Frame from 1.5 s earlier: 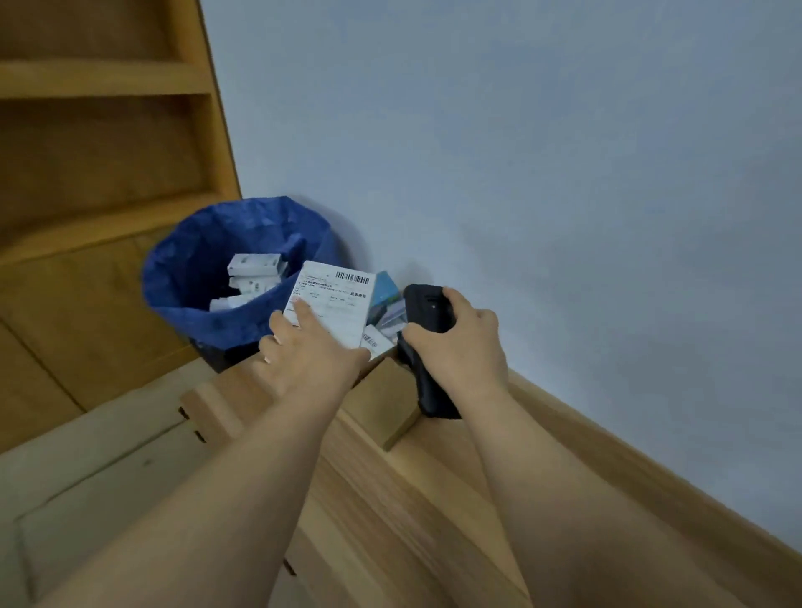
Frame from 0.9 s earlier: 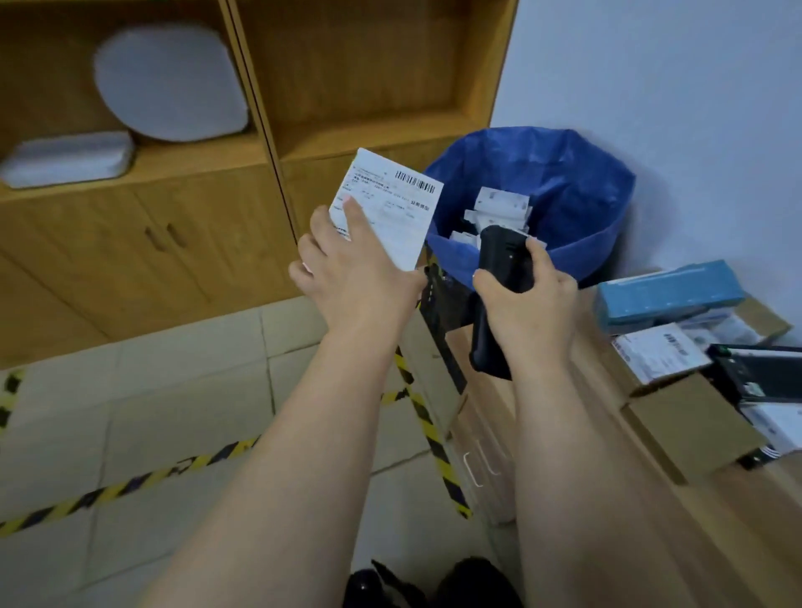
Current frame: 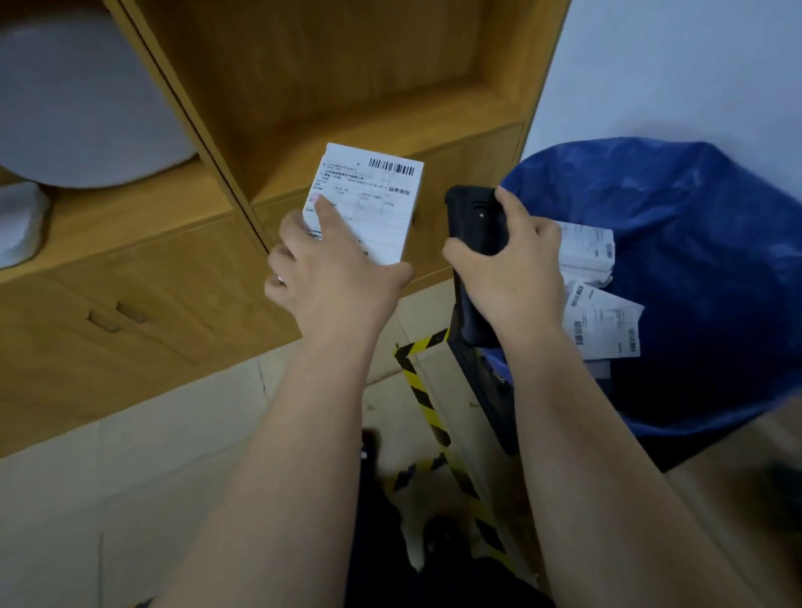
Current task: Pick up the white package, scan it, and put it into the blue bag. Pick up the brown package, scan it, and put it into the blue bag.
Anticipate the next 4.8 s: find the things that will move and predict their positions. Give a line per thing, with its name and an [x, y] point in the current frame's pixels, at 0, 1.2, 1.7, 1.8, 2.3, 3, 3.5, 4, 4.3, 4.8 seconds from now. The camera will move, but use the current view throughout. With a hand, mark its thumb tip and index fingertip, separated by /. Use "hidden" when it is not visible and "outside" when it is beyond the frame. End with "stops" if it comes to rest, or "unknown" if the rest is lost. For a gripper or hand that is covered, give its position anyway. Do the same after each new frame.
black handheld scanner: [477, 263] [666, 311] [625, 316] [624, 317] [703, 297] outside outside hidden hidden outside
white package with shipping label: [363, 207] [636, 254] [614, 280] [616, 280] [602, 282] stops
left hand: [406, 262]/[317, 192] [631, 280]/[631, 220] [604, 300]/[612, 249] [609, 300]/[616, 249] [706, 263]/[726, 230] outside outside outside outside outside
right hand: [452, 234]/[502, 181] [674, 287]/[726, 310] [632, 296]/[674, 318] [633, 296]/[673, 321] [726, 273]/[791, 307] outside unknown

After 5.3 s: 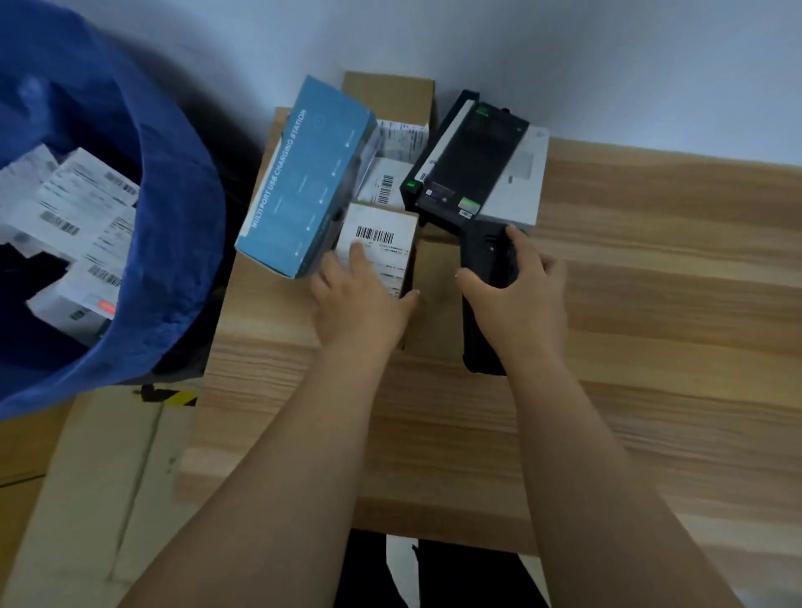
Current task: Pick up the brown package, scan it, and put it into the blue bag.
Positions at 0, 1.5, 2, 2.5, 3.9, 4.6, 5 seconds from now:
black handheld scanner: [489, 297] outside hidden hidden hidden outside outside
small brown box with label-covered top: [376, 251] outside outside outside hidden outside outside

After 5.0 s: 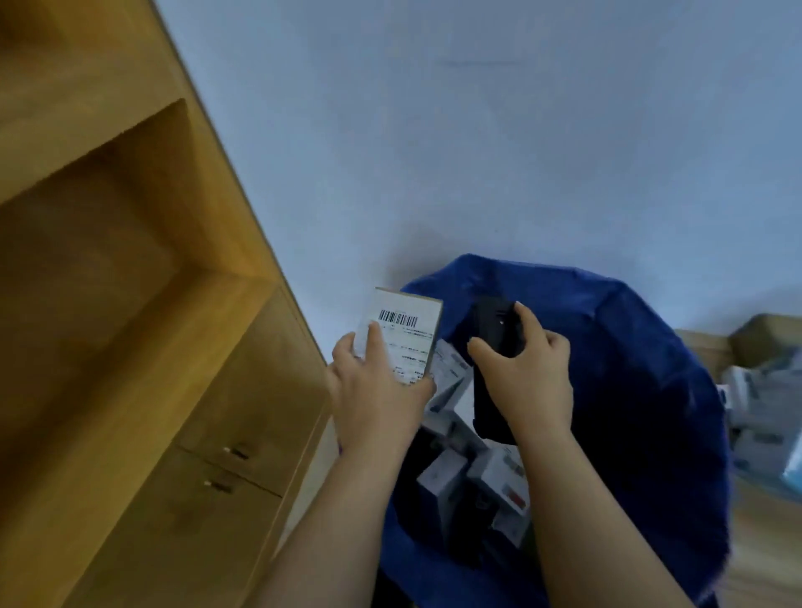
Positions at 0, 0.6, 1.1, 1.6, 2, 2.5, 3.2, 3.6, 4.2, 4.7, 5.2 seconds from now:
black handheld scanner: [497, 370] [525, 427] [513, 425] [526, 422] [544, 461] outside hidden hidden hidden hidden outside
small brown box with label-covered top: [399, 336] [454, 373] [468, 371] [472, 370] [469, 376] stops
left hand: [431, 365]/[368, 314] [472, 395]/[439, 347] [481, 401]/[457, 350] [488, 401]/[461, 350] [485, 393]/[466, 350] [655, 598]/[631, 480] unknown
right hand: [478, 334]/[523, 298] [514, 401]/[561, 393] [505, 399]/[544, 388] [516, 394]/[557, 377] [536, 415]/[603, 393] outside unknown

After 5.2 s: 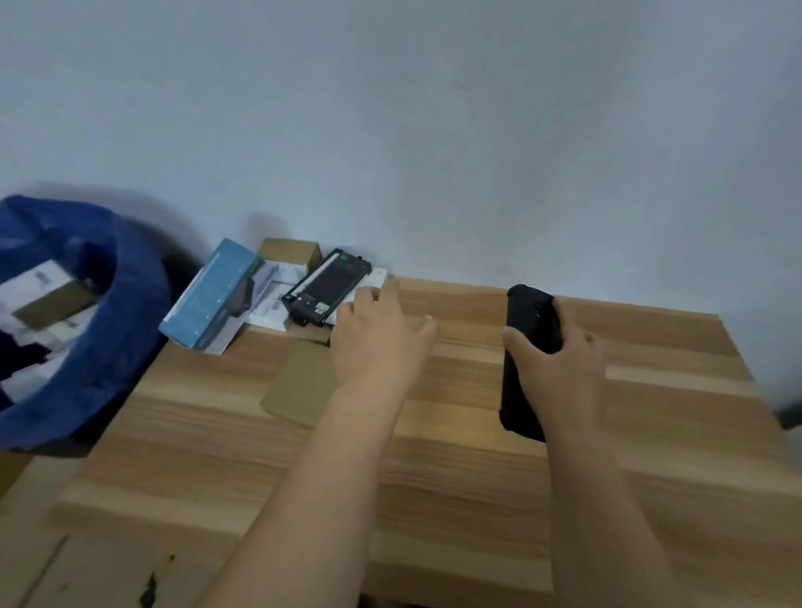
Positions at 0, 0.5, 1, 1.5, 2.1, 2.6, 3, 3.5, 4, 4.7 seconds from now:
black handheld scanner: [530, 362] [388, 345] [385, 376] [395, 382] [434, 390] [395, 385] [381, 396] [378, 393] [356, 385] [365, 336]
flat brown cardboard box: [305, 384] [305, 384] [305, 384] [321, 379] [364, 394] [311, 387] [306, 399] [307, 397] [303, 366] [277, 293]
left hand: [425, 311]/[389, 272] [308, 331]/[277, 308] [341, 388]/[307, 357] [350, 399]/[317, 356] [380, 397]/[360, 368] [311, 379]/[272, 358] [316, 395]/[262, 373] [326, 440]/[275, 386] [305, 417]/[273, 348] [271, 355]/[238, 260]
right hand: [515, 327]/[560, 292] [367, 321]/[401, 286] [369, 355]/[398, 331] [380, 363]/[409, 339] [416, 366]/[449, 340] [375, 364]/[408, 334] [364, 374]/[396, 345] [361, 373]/[390, 342] [332, 371]/[347, 329] [326, 331]/[322, 284]

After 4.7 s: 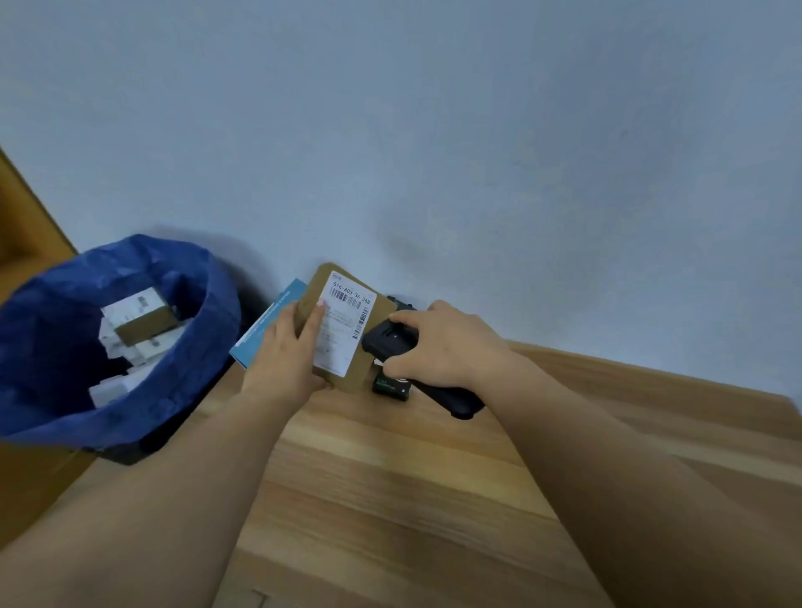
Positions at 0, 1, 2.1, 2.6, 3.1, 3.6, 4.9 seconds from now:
black handheld scanner: [420, 367] outside outside [12, 284] [120, 315] [130, 361] outside
flat brown cardboard box: [342, 326] outside outside outside [116, 304] [146, 346] hidden
left hand: [331, 380]/[316, 295] outside outside outside [100, 331]/[112, 285] [118, 365]/[144, 320] [53, 326]/[95, 286]
right hand: [388, 359]/[387, 319] outside/[1, 371] outside outside/[49, 242] [119, 297]/[161, 290] [134, 347]/[171, 348] [7, 317]/[47, 316]

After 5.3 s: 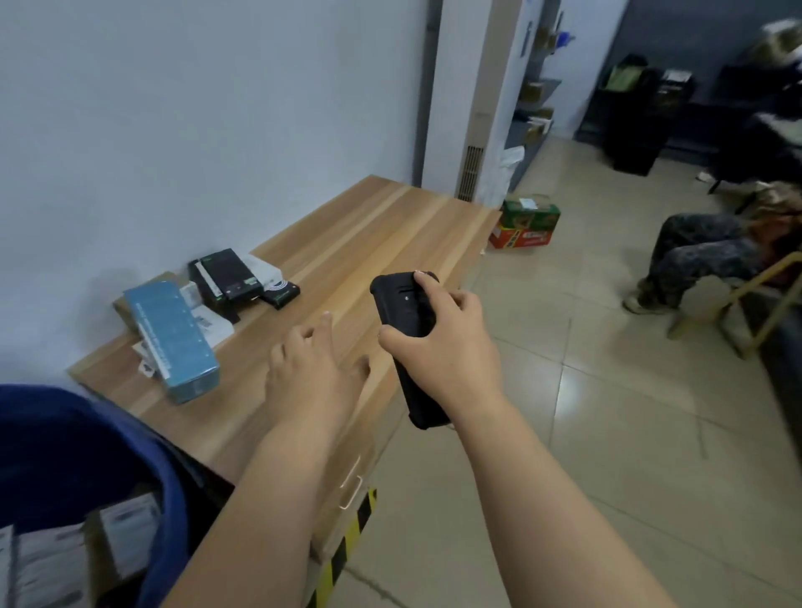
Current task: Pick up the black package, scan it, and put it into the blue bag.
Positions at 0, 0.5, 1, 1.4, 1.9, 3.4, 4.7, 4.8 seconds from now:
black handheld scanner: [414, 349] [522, 258] [491, 189] [405, 161] [312, 190] [313, 249] [372, 260] [370, 260]
black package with green marks: [226, 278] [226, 278] [226, 278] [226, 278] [226, 278] [233, 275] [334, 303] [334, 306]
left hand: [364, 346]/[319, 301] [457, 259]/[425, 230] [435, 187]/[414, 168] [361, 170]/[335, 157] [277, 220]/[238, 214] [277, 282]/[238, 277] [361, 305]/[330, 306] [354, 311]/[322, 309]
right hand: [387, 325]/[418, 265] [506, 235]/[528, 202] [478, 173]/[494, 150] [391, 151]/[393, 132] [294, 181]/[285, 165] [298, 247]/[287, 230] [359, 259]/[341, 246] [356, 259]/[338, 246]

